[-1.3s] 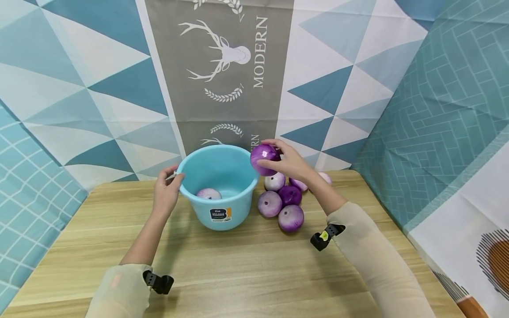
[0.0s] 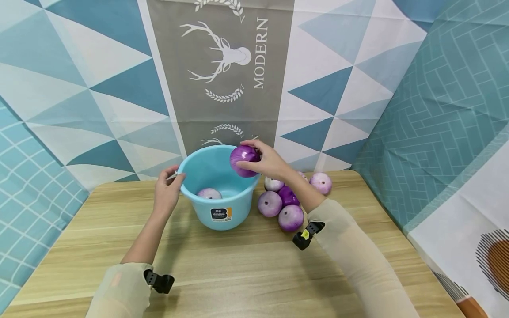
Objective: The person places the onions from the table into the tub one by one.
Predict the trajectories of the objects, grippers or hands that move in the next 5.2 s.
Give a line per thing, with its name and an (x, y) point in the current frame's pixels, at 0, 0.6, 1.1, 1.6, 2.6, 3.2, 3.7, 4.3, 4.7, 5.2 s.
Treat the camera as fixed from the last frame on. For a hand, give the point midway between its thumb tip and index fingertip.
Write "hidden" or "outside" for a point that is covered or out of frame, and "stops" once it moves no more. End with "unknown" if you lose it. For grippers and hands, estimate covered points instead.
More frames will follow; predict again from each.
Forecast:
purple onion: (245, 161) (233, 165) (227, 167) (224, 168) (217, 169) (214, 186) hidden hidden hidden hidden
right hand: (234, 154) (223, 157) (215, 160) (211, 161) (204, 163) (204, 165) (205, 165) (211, 161) (216, 157) (225, 153)

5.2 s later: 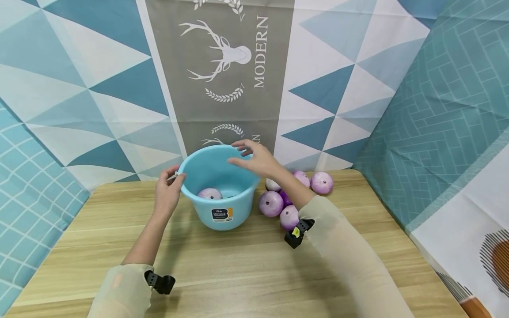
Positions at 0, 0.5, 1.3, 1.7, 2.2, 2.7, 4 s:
right hand: (226, 153) (240, 150) (252, 155) (258, 158) (265, 163) (270, 172) (281, 192)

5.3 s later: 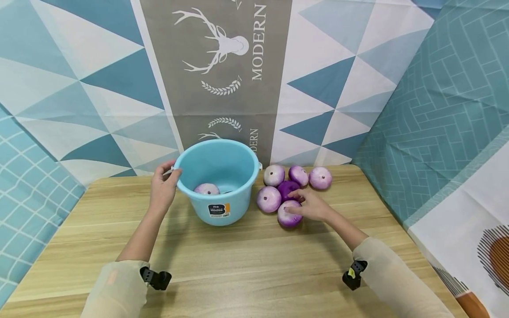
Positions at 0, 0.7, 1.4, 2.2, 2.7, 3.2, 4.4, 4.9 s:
purple onion with pale end: (289, 215) (290, 214) (288, 215) (292, 207) (291, 201) (290, 195) (285, 178) (280, 172)
right hand: (284, 204) (281, 212) (279, 215) (283, 204) (283, 199) (281, 191) (277, 173) (272, 166)

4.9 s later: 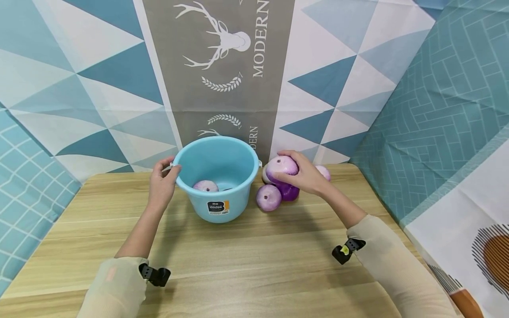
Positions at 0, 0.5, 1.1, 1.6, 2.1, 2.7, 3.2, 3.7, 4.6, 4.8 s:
purple onion with pale end: (282, 170) (275, 166) (271, 163) (266, 161) (262, 160) (255, 158) (250, 158) (244, 159) (236, 158) (234, 158)
right hand: (272, 164) (266, 159) (260, 156) (256, 155) (251, 154) (245, 152) (239, 151) (233, 152) (225, 152) (222, 152)

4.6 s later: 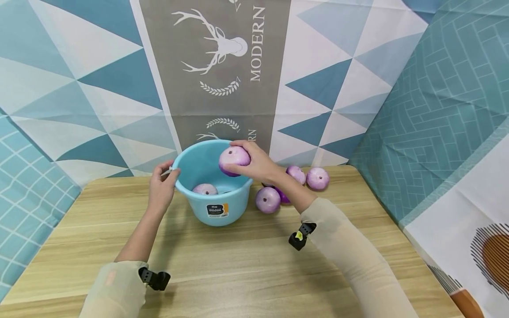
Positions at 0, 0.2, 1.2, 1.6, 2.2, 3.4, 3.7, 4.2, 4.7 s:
purple onion with pale end: (235, 161) (232, 161) (223, 161) (219, 162) (218, 161) (213, 168) (212, 169) (212, 170) (226, 185)
right hand: (223, 155) (221, 155) (211, 155) (207, 156) (206, 156) (203, 163) stops

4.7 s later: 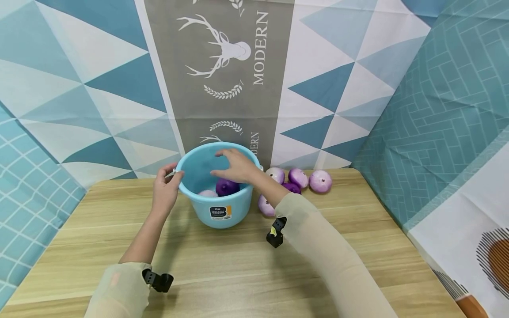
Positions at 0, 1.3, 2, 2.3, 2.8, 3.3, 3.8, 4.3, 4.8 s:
right hand: (207, 163) (221, 152) (235, 151) (242, 150) (252, 152) (257, 157) (260, 163) (263, 168) (264, 177)

